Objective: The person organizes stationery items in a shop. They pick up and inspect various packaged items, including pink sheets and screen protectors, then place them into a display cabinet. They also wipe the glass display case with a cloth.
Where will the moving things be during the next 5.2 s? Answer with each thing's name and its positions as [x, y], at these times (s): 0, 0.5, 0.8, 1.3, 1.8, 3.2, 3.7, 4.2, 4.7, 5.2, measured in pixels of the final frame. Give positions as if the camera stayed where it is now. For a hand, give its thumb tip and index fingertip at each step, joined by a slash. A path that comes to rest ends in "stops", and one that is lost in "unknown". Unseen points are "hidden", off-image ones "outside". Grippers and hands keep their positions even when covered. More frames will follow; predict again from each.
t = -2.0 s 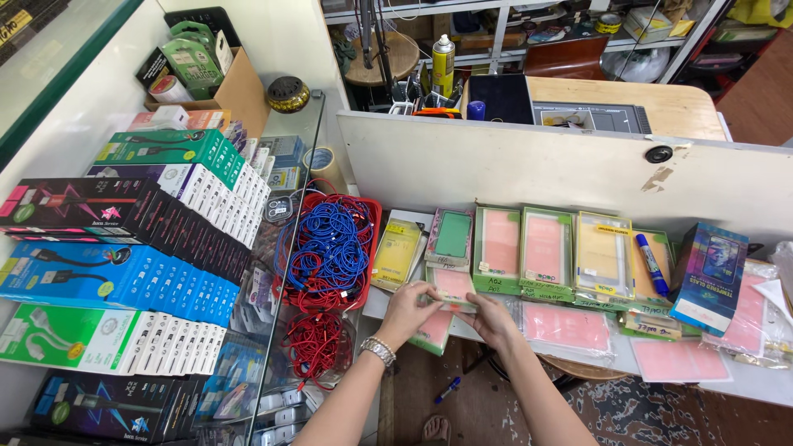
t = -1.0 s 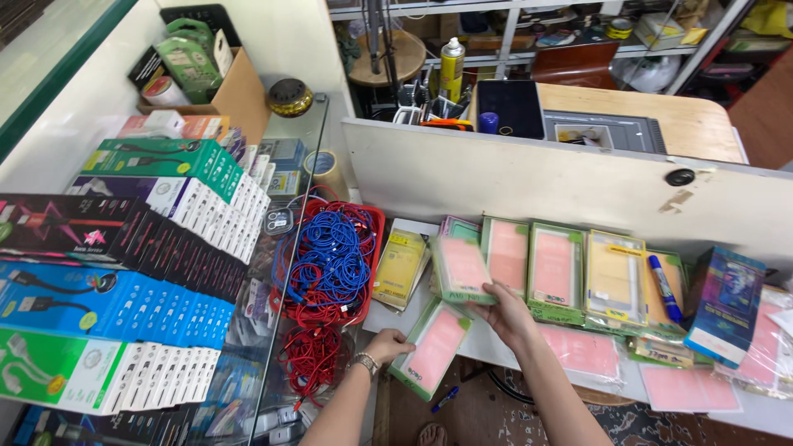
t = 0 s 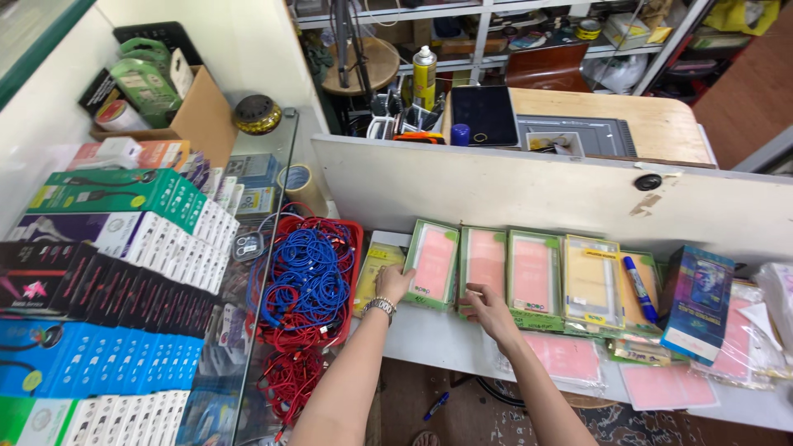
blue marker pen: [639, 289] [639, 289] [639, 289] [639, 289] [654, 286] [611, 285] stops
blue tempered glass box: [698, 302] [698, 302] [698, 302] [698, 302] [698, 302] outside outside outside outside outside
left hand: [415, 270]/[406, 269] [483, 289]/[482, 283] [582, 321]/[581, 318] [726, 362]/[722, 358] [699, 321]/[679, 305] outside outside outside outside outside
right hand: [470, 292]/[468, 286] [511, 299]/[506, 290] [610, 323]/[599, 310] outside/[770, 373] outside/[765, 370] outside outside outside outside outside

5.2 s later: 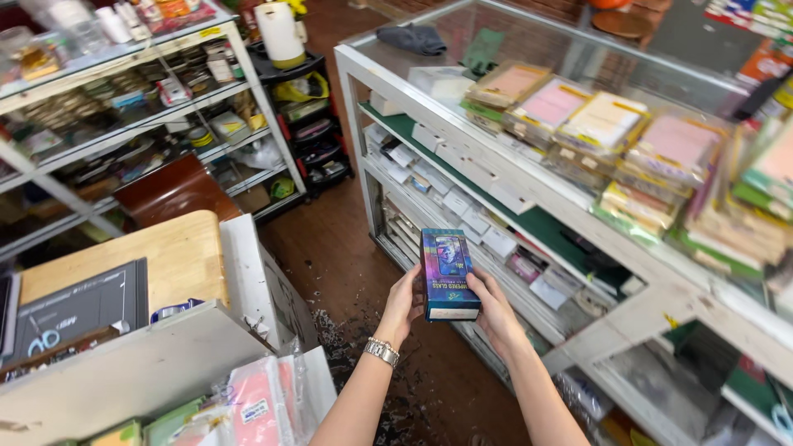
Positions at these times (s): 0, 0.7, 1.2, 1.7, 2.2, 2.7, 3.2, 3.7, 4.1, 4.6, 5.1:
blue tempered glass box: [449, 273] [432, 226] [410, 182] [420, 142] [418, 84] [416, 71] stops
stack of screen protector boxes labeled 11-XR: [503, 93] [503, 93] [503, 93] [503, 93] [503, 93] [503, 93] [503, 93] [484, 87] [453, 59] [428, 84] [441, 113]
left hand: [417, 266]/[432, 271] [404, 231]/[415, 234] [387, 183]/[393, 191] [403, 150]/[386, 152] [404, 89]/[401, 89] [457, 65]/[458, 68] [466, 69]/[473, 87] [471, 84]/[474, 88] [432, 63]/[439, 71] [404, 81]/[416, 83] [426, 114]/[431, 114]
right hand: [472, 274]/[469, 267] [453, 221]/[444, 218] [429, 177]/[423, 178] [435, 138]/[435, 137] [427, 101]/[434, 97] [494, 80]/[498, 77] [495, 88]/[498, 83] [498, 83]/[501, 78] [481, 70]/[470, 72] [471, 102]/[463, 94] [471, 111]/[457, 119]

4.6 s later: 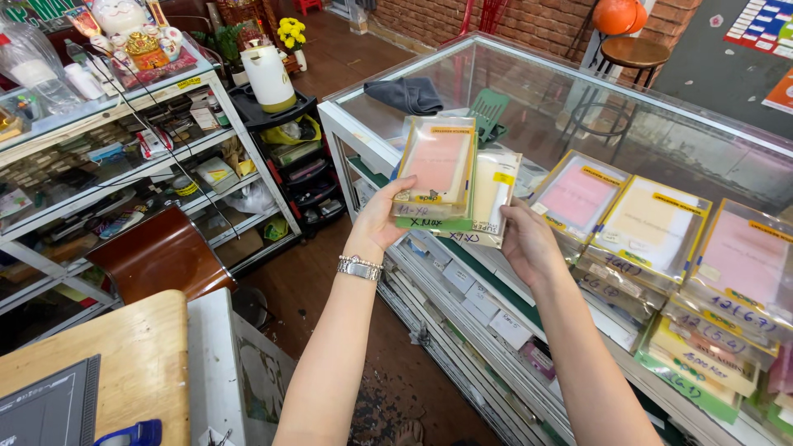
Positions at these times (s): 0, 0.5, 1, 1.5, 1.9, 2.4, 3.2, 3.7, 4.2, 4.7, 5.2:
stack of screen protector boxes labeled 11-XR: [442, 173] [462, 216] [461, 249] [460, 252] [467, 236] [473, 226] [459, 247] [417, 286] [386, 275] [362, 253] [337, 246]
left hand: [412, 177]/[427, 174] [446, 233]/[450, 221] [431, 238]/[451, 237] [444, 242]/[436, 226] [452, 230]/[452, 215] [458, 214]/[462, 201] [436, 230]/[436, 213] [378, 275]/[382, 258] [338, 277]/[358, 268] [312, 253]/[321, 247] [305, 238]/[305, 239]
right hand: [505, 207]/[492, 190] [509, 225]/[486, 224] [501, 256]/[492, 249] [487, 262]/[494, 241] [558, 243]/[567, 211] [555, 239]/[565, 213] [476, 255]/[477, 242] [436, 294]/[427, 280] [406, 272]/[392, 270] [378, 245]/[369, 239] [345, 237]/[342, 231]

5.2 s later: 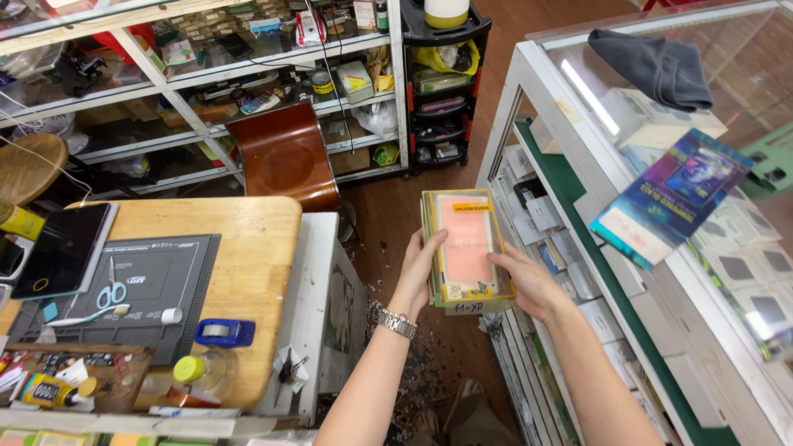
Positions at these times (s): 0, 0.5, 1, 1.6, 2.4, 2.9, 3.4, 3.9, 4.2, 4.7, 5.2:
stack of screen protector boxes labeled 11-XR: [467, 249] [464, 229] [456, 223] [447, 239] [468, 229] [475, 220] [478, 217] [490, 214] [486, 216] hidden hidden
left hand: [441, 231]/[435, 226] [444, 211]/[433, 213] [442, 211]/[437, 209] [435, 230]/[435, 225] [442, 212]/[456, 210] [466, 221]/[464, 207] [470, 231]/[467, 218] [485, 235]/[486, 215] [483, 235]/[488, 218] [451, 233]/[454, 227] [455, 194]/[460, 189]
right hand: [491, 251]/[485, 238] [480, 224]/[476, 218] [468, 220]/[467, 215] [456, 241]/[455, 231] [472, 234]/[476, 231] [473, 232]/[495, 229] [476, 230]/[497, 225] [494, 226]/[509, 224] [493, 231]/[501, 227] [460, 235]/[464, 227] [468, 200]/[471, 192]

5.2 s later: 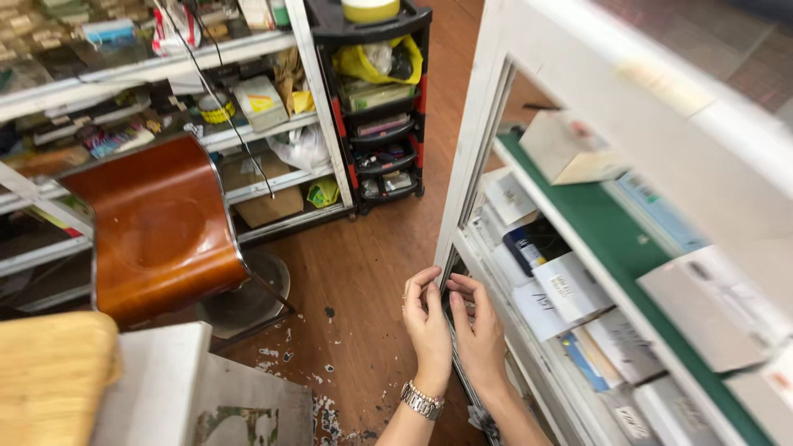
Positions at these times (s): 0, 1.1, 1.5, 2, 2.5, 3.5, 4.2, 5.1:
blue tempered glass box: hidden hidden outside outside [518, 176] [406, 310] [451, 322] [466, 297]
left hand: [431, 284]/[438, 272] outside outside [572, 5]/[605, 22] [344, 189]/[394, 174] [348, 316]/[369, 305] [411, 310]/[428, 305] [458, 313]/[461, 295]

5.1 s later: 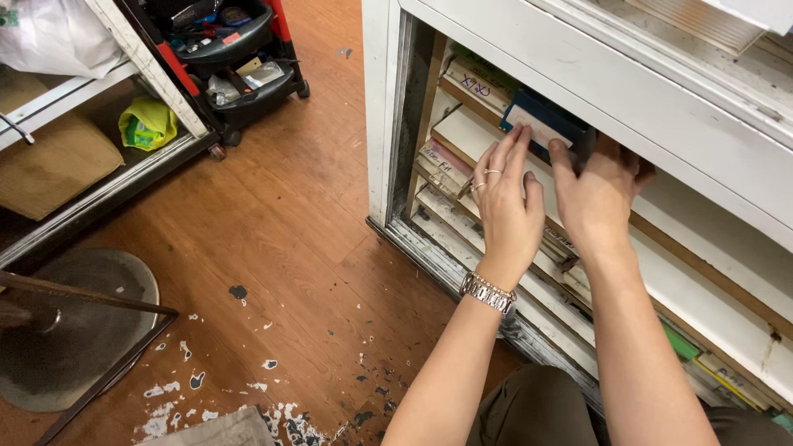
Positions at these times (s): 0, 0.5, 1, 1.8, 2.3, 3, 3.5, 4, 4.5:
blue tempered glass box: [546, 125] [555, 112] [587, 108] hidden hidden hidden hidden hidden hidden
left hand: [529, 174]/[526, 131] [550, 175]/[543, 124] [481, 196]/[475, 169] unknown
right hand: [551, 147]/[589, 140] [571, 156]/[604, 119] [524, 191]/[517, 177] unknown

